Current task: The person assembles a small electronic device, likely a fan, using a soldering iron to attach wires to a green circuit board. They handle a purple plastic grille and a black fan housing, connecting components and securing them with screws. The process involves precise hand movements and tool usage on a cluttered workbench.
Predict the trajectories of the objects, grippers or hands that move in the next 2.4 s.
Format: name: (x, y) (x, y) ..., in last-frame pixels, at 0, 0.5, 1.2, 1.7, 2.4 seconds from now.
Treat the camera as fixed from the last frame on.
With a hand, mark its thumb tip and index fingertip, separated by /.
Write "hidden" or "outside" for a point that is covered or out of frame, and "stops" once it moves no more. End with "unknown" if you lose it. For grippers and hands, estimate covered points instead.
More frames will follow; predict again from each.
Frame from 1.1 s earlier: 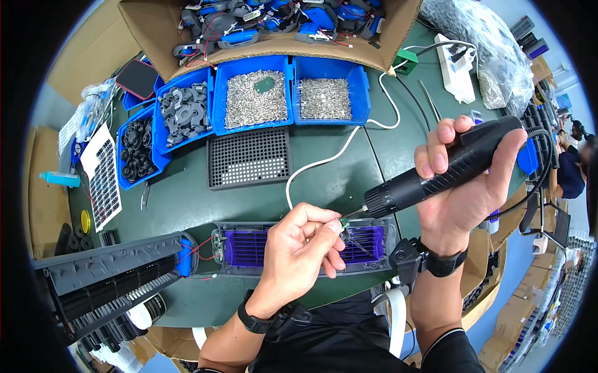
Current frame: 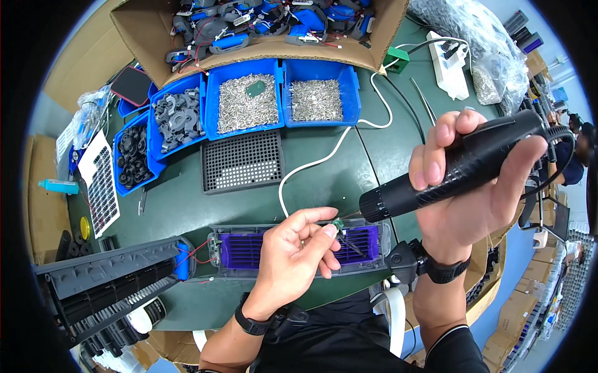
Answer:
black electric screwdriver: (451, 168) (470, 201) (468, 225) (467, 215) (468, 223)
right hand: (541, 153)/(466, 115) (551, 254)/(443, 160) (473, 311)/(405, 203) (495, 326)/(407, 195) (485, 334)/(391, 193)

